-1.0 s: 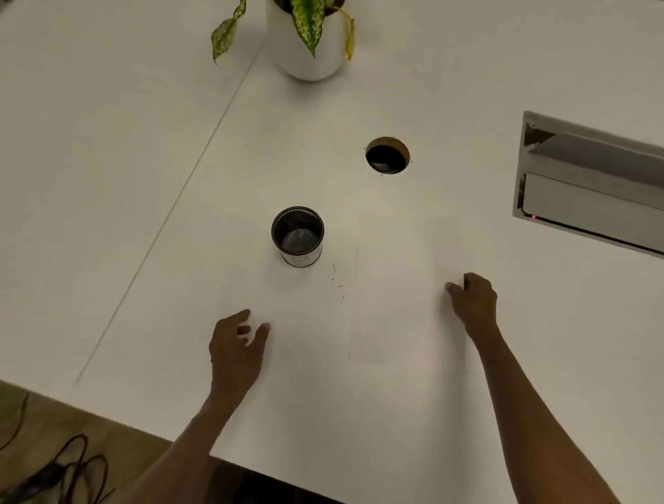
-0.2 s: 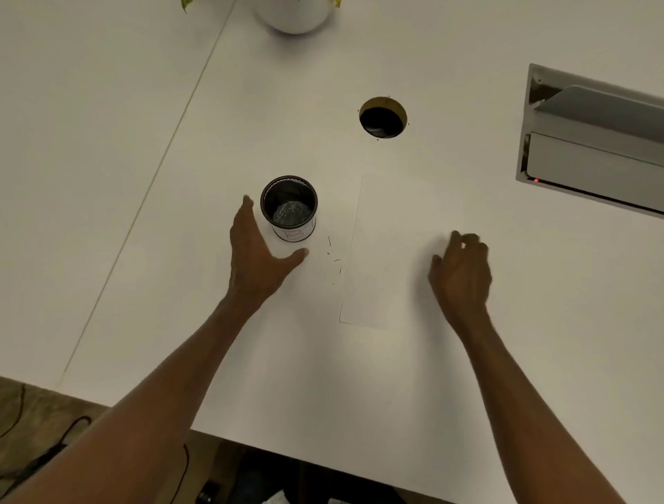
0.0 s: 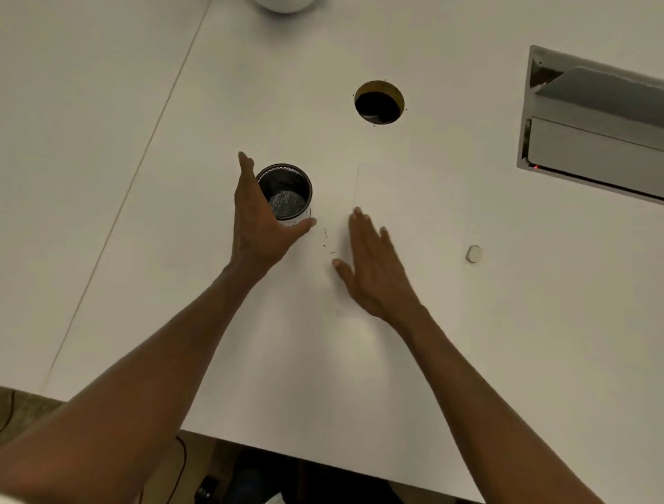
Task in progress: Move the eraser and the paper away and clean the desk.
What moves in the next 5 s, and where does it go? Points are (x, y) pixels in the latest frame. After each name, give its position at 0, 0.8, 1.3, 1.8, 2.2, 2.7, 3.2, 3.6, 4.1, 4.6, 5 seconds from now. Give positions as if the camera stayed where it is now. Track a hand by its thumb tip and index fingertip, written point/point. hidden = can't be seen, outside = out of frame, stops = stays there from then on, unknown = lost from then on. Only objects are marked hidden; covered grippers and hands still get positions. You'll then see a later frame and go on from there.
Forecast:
black and white cylindrical cup: (284, 194) (205, 261) (150, 314) (135, 351) (104, 392) (53, 474) (78, 476) (132, 433) (145, 414) stops
bits of dark debris: (327, 241) (327, 241) (327, 241) (327, 241) (327, 241) (327, 241) (327, 241) (238, 295) (98, 380) outside outside
left hand: (315, 222)/(242, 160) (239, 280)/(160, 232) (179, 338)/(106, 283) (168, 370)/(91, 325) (147, 402)/(45, 383) (101, 464)/outside (116, 473)/(20, 484) (156, 436)/(104, 426) (174, 421)/(105, 410) (176, 417)/(111, 401) (172, 418)/(108, 398)
right hand: (339, 258)/(357, 217) (276, 301)/(305, 261) (265, 272)/(299, 240) (218, 322)/(247, 276) (218, 331)/(254, 287) (198, 329)/(226, 281) (217, 326)/(246, 282) (143, 379)/(156, 327) (164, 377)/(180, 322) (148, 363)/(151, 311) (142, 432)/(139, 370)

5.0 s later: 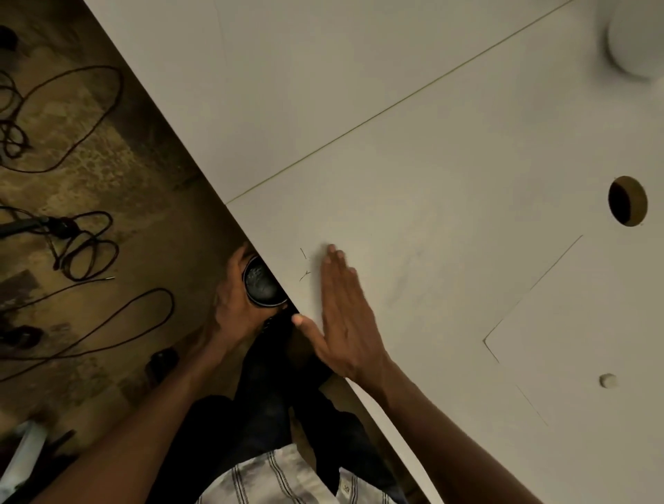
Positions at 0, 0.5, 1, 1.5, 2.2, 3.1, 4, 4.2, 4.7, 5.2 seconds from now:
black and white cylindrical cup: (264, 283) (263, 284) (267, 282) (263, 281) (261, 281) (261, 278) (255, 279) (245, 272) (221, 301) (274, 317)
bits of dark debris: (305, 266) (305, 266) (305, 266) (298, 270) (290, 268) (279, 262) hidden hidden hidden hidden
left hand: (289, 310)/(247, 249) (288, 310)/(244, 252) (292, 308)/(254, 250) (289, 305)/(254, 249) (282, 311)/(241, 247) (280, 309)/(239, 245) (271, 312)/(231, 246) (254, 286)/(228, 244) (245, 336)/(197, 264) (297, 383)/(266, 276)
right hand: (300, 311)/(331, 259) (290, 272)/(330, 231) (308, 277)/(339, 232) (284, 289)/(312, 239) (295, 303)/(311, 249) (272, 303)/(291, 250) (260, 306)/(284, 256) (233, 316)/(241, 269) (234, 327)/(220, 302) (270, 371)/(260, 338)

